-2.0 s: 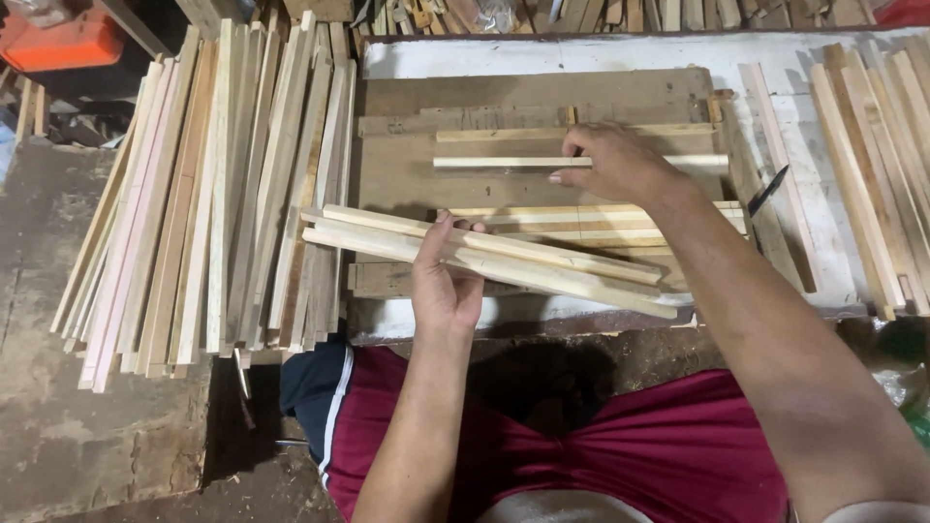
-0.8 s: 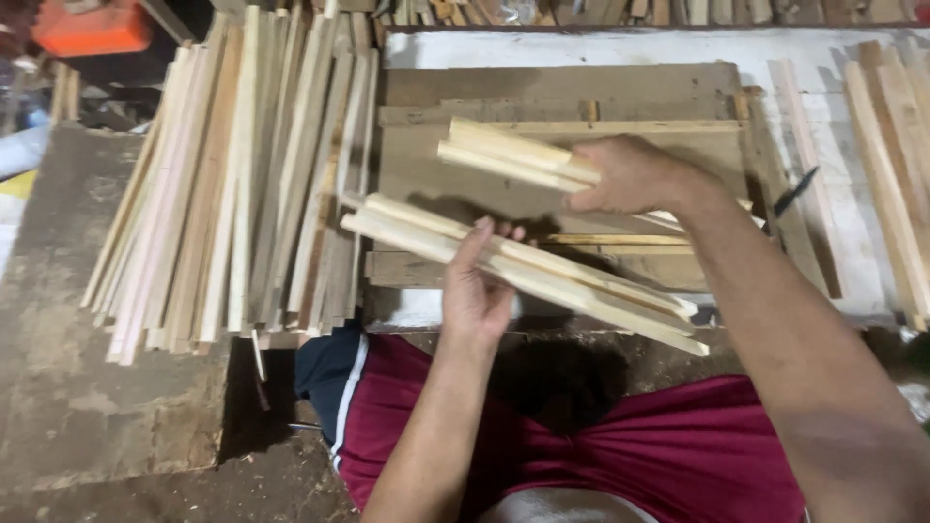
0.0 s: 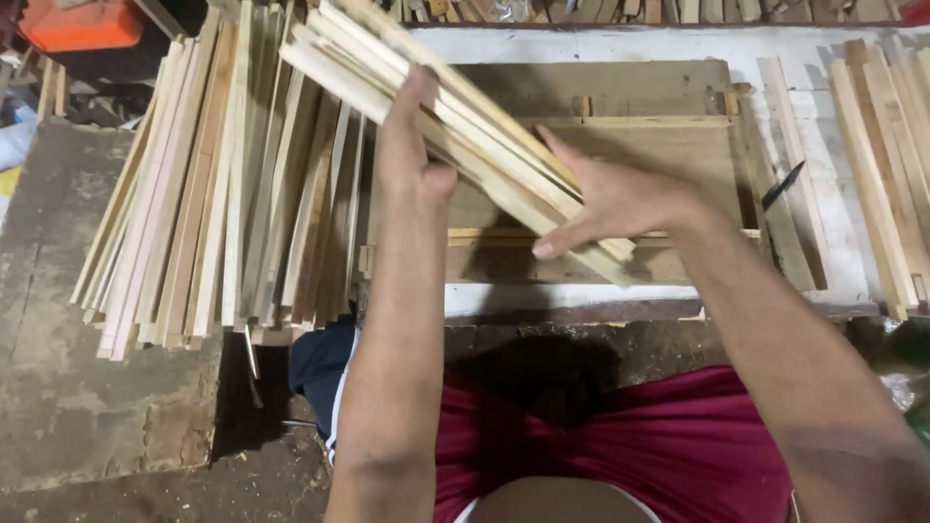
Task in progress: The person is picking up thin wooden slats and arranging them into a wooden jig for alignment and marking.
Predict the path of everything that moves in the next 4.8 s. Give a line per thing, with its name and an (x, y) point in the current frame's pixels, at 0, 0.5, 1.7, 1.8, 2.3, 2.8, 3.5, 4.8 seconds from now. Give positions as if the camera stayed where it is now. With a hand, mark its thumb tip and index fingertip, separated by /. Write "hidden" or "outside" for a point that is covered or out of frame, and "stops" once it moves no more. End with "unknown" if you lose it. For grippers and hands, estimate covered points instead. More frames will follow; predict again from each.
bundle of pale wooden slats: (458, 138) (554, 146) (525, 151) (525, 149) (547, 96) outside (361, 65) (303, 153)
thin yellowish wooden slat: (603, 234) (626, 235) (619, 226) (624, 221) (499, 93) outside hidden hidden
left hand: (426, 78)/(414, 71) (536, 233)/(511, 218) (488, 225)/(490, 188) (489, 224)/(491, 179) (506, 68)/(473, 25) (779, 40)/outside (413, 108)/(352, 101) (278, 143)/(207, 113)
right hand: (554, 257)/(538, 138) (577, 239)/(569, 188) (534, 238)/(547, 198) (532, 234)/(548, 196) (549, 203)/(604, 97) (592, 159)/(702, 31) (364, 195)/(387, 211) (341, 200)/(345, 183)

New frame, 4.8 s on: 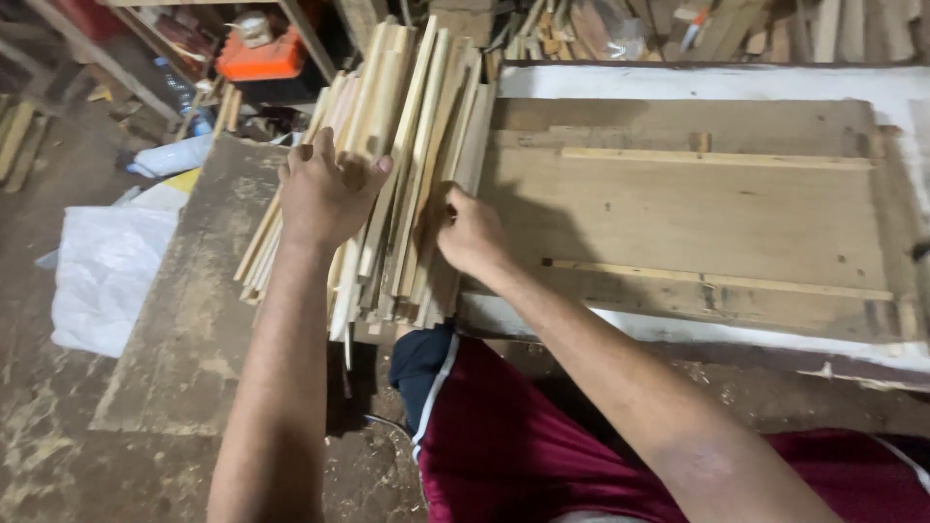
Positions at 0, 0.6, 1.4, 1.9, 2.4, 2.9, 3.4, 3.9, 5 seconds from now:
cream wooden slat: hidden hidden outside outside (737, 242) (739, 281) (751, 283) (737, 288) hidden
pinkish wooden slat: outside outside outside outside outside outside outside (782, 203) (686, 275)
left hand: (385, 167)/(329, 140) (486, 188)/(435, 134) (895, 254)/(895, 223) (760, 194)/(761, 139) (584, 241)/(578, 224) (606, 265)/(606, 261) (780, 272)/(748, 250) (664, 202)/(652, 143) (652, 267)/(623, 259)
right hand: (432, 220)/(435, 204) (523, 228)/(525, 201) outside outside (790, 254)/(790, 249) (814, 295)/(805, 294) outside (906, 255)/(916, 238) outside

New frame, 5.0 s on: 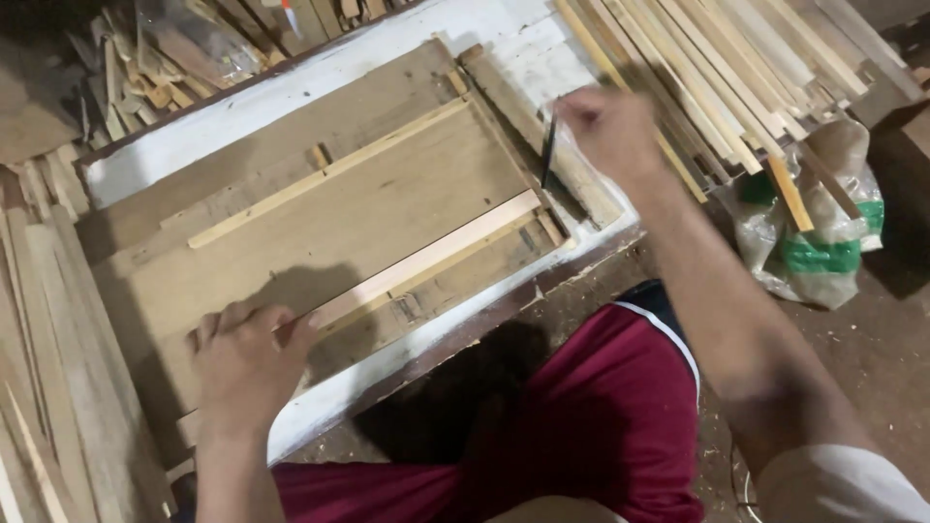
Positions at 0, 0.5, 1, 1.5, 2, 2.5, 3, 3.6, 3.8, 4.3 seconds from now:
pinkish wooden slat: (371, 291) (389, 283) stops
yellow wooden slat: (628, 96) (608, 87) (362, 253) (371, 276) (382, 270) stops
brown-streaked wooden slat: hidden hidden (615, 95) (615, 95) (610, 63) (608, 65) (338, 247) (376, 263) stops
light tan wooden slat: hidden hidden hidden hidden hidden hidden (604, 64) (604, 64) (604, 64) (590, 51)
left hand: (316, 323)/(289, 332) (378, 290)/(358, 279) (232, 312)/(218, 305) (289, 317)/(277, 323) (433, 259)/(413, 249) (382, 270)/(366, 253) (206, 318)/(181, 308) (255, 327)/(239, 339) (323, 278)/(305, 271) (486, 209)/(468, 193)
right hand: (562, 126)/(554, 130) (620, 120)/(636, 117) (394, 242)/(391, 236) (422, 248)/(421, 242) (648, 125)/(661, 117) (646, 117)/(649, 115) (378, 235)/(373, 227) (473, 174)/(472, 175) (615, 97)/(613, 97) (623, 120)/(636, 118)

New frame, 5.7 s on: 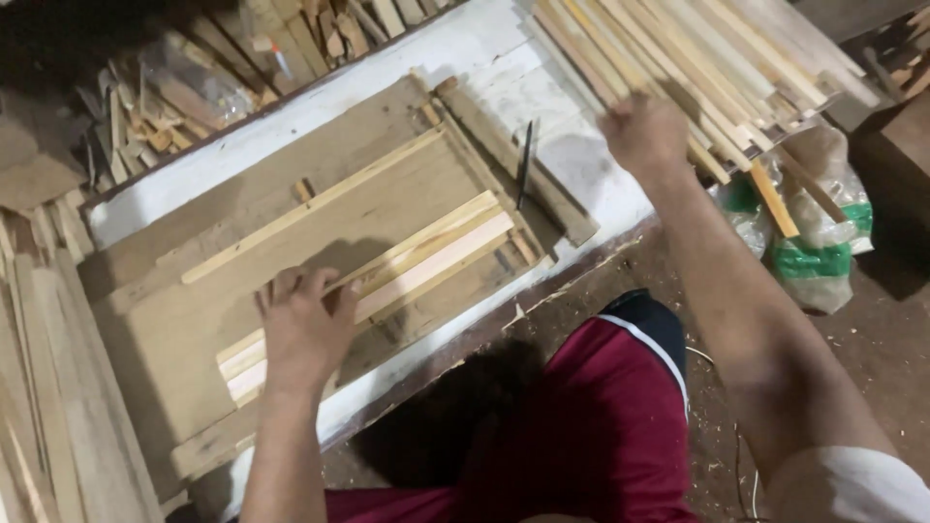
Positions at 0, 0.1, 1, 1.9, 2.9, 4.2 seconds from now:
grey-white wooden slat: (581, 84) (580, 95) (353, 249) (359, 270) stops
large pile of wooden slats: (697, 70) (697, 70) (697, 70) (697, 70) (674, 54) (687, 30)
left hand: (356, 288)/(337, 280) (375, 275)/(355, 265) (227, 333)/(215, 319) (437, 227)/(424, 205) (594, 171)/(568, 138) (666, 126)/(587, 142)
right hand: (602, 124)/(610, 126) (610, 149)/(624, 144) (393, 238)/(384, 224) (645, 117)/(649, 106) (719, 12)/(782, 1) (668, 87)/(715, 49)

